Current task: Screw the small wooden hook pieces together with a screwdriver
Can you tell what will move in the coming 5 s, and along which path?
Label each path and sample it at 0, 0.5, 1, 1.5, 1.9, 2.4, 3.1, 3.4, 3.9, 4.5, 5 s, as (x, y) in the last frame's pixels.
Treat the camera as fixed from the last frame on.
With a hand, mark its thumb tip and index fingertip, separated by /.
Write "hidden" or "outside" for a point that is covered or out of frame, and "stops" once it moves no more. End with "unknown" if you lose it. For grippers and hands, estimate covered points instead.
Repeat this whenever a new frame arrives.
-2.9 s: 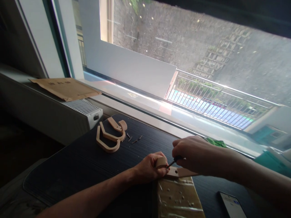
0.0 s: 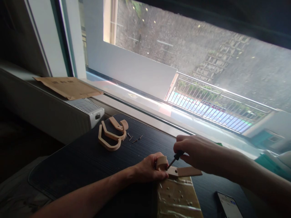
black-handled screwdriver: (177, 156) (177, 159) (177, 157) (179, 155) (180, 154) (177, 152) (179, 153) (182, 153) (180, 154) (179, 153) (177, 152)
wooden hook piece: (173, 171) (173, 171) (174, 171) (176, 166) stops
left hand: (167, 178)/(166, 169) (167, 178)/(166, 169) (169, 175)/(168, 165) (166, 189)/(170, 179) (176, 205)/(181, 198) (164, 162)/(167, 152) (164, 163)/(170, 150) stops
right hand: (184, 156)/(181, 160) (185, 160)/(180, 162) (181, 156)/(180, 160) (183, 154)/(183, 160) (182, 153)/(183, 159) (180, 152)/(182, 157) (184, 152)/(181, 157) (186, 154)/(179, 151) (182, 152)/(182, 157) (183, 152)/(183, 155) (180, 150)/(177, 156)

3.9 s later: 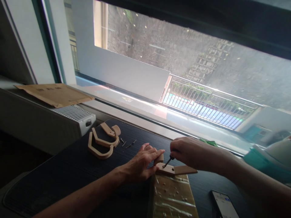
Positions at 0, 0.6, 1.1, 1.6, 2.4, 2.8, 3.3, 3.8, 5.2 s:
black-handled screwdriver: (172, 157) (171, 155) (168, 155) (174, 156) (174, 158) (185, 173) (193, 183) (183, 174) hidden
left hand: (157, 167)/(165, 152) (157, 166)/(165, 152) (158, 167)/(165, 153) (157, 168)/(166, 152) (158, 168)/(166, 153) (158, 170)/(166, 154) (161, 173)/(164, 166) (162, 175)/(164, 169) (159, 169)/(161, 157)
right hand: (173, 154)/(174, 159) (175, 155)/(175, 158) (171, 153)/(168, 159) (179, 157)/(175, 157) (179, 158)/(178, 160) (190, 173)/(188, 175) (180, 177)/(180, 172) (177, 175)/(175, 170) unknown

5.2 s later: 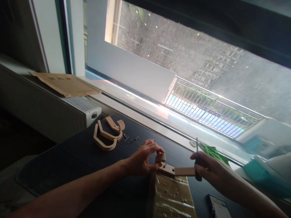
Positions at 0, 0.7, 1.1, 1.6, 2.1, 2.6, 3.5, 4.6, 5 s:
black-handled screwdriver: hidden (179, 159) (177, 158) (174, 157) (173, 154) stops

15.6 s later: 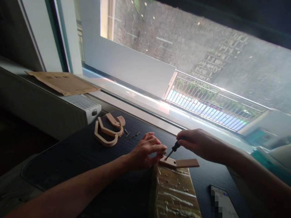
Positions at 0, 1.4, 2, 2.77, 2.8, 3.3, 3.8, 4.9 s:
black-handled screwdriver: (175, 147) (165, 136) (167, 136) stops
wooden hook piece: (170, 162) (161, 147) stops
small metal screw: (165, 159) (157, 145) (159, 146) stops
left hand: (161, 156)/(167, 150) (156, 149)/(156, 144) (156, 151)/(157, 145) (154, 152)/(156, 146) (153, 152)/(156, 146) (153, 148)/(155, 141) stops
right hand: (179, 143)/(176, 145) (167, 132)/(166, 132) (168, 129)/(168, 128) (169, 130)/(167, 129) (169, 130)/(167, 129) (169, 130)/(168, 130) (171, 130)/(170, 129) (170, 132)/(169, 131)

